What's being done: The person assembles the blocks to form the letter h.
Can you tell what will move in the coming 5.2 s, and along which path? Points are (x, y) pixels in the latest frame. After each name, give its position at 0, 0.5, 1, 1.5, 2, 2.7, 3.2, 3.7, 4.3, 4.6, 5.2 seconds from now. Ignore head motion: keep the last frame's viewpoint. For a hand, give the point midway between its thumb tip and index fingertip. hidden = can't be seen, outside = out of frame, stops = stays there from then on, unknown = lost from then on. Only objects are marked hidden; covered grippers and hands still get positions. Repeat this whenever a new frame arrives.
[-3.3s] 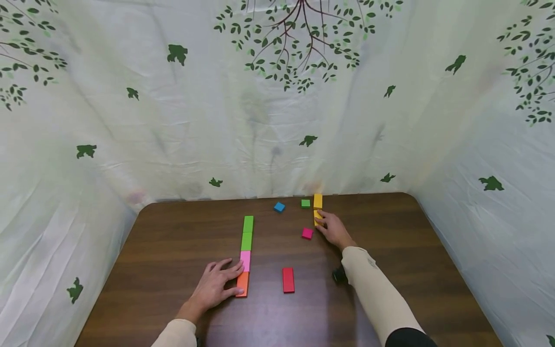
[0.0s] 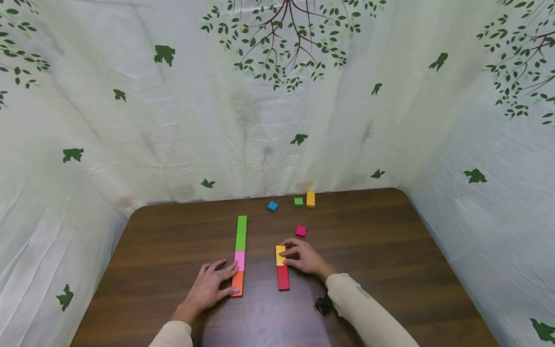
yellow rectangular block: (310, 199) (310, 199) (310, 199) (310, 199) (310, 199) (310, 200) (313, 210) (315, 218) (304, 217) (298, 217) (286, 220)

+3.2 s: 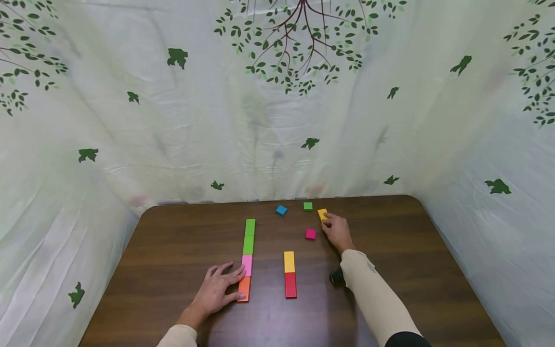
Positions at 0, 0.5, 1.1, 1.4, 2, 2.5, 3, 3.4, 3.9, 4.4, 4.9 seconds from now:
yellow rectangular block: (323, 215) (325, 223) (314, 222) (307, 222) (296, 225) (286, 229) (278, 233) (270, 236) (264, 239) stops
right hand: (313, 223) (318, 230) (308, 225) (302, 224) (291, 226) (281, 231) (272, 235) (265, 238) (259, 242) stops

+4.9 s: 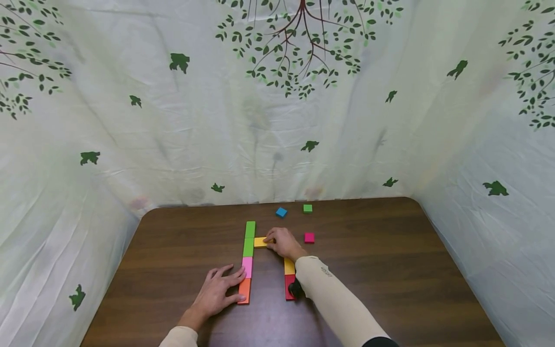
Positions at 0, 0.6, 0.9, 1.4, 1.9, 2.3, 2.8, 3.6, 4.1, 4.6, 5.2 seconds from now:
small magenta square block: (310, 238) (310, 238) (310, 238) (310, 238) (310, 239) (308, 239) (305, 242) (297, 241) (285, 240) (280, 241) (277, 242)
right hand: (258, 244) (257, 244) (258, 242) (283, 233) (300, 239) (299, 240) (299, 244) (290, 244) (278, 242) (272, 243) (270, 243)

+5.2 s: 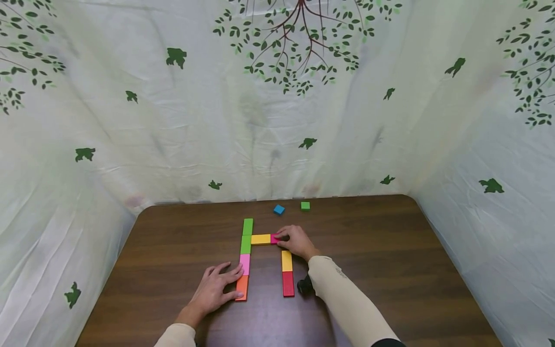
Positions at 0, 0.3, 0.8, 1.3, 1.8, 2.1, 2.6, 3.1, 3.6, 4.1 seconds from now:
small blue square block: (279, 209) (279, 209) (279, 209) (279, 209) (278, 209) (287, 212) (290, 226) (291, 231) (290, 235) (286, 238)
right hand: (268, 240) (268, 240) (272, 236) (274, 220) (272, 215) (276, 217) (283, 225) (285, 231) (284, 234) (280, 237)

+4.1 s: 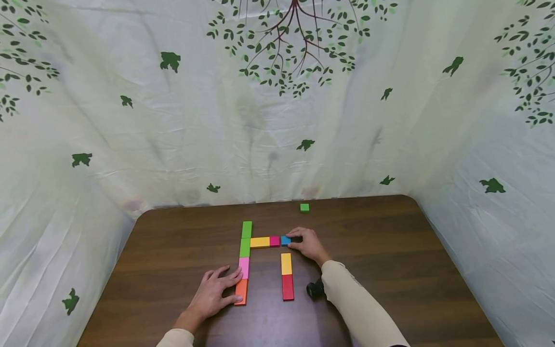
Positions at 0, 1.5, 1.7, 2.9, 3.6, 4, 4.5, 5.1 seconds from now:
small green square block: (304, 207) (304, 207) (304, 207) (304, 210) (305, 227) (300, 237) (296, 245) (294, 248)
right hand: (279, 240) (278, 238) (288, 227) (295, 214) (298, 230) (294, 239) (290, 246) (287, 248)

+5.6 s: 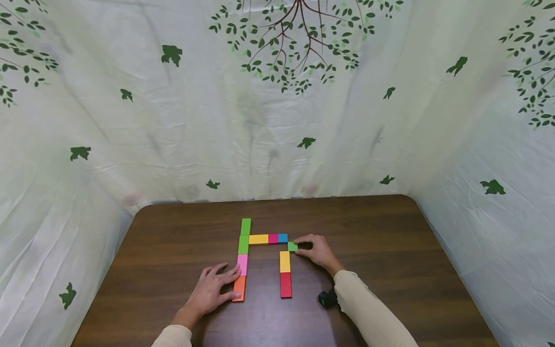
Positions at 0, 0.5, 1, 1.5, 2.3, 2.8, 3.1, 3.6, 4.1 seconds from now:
right hand: (286, 246) (285, 247) (284, 247) (281, 246) (279, 246) (278, 250) (274, 273) (274, 276) unknown

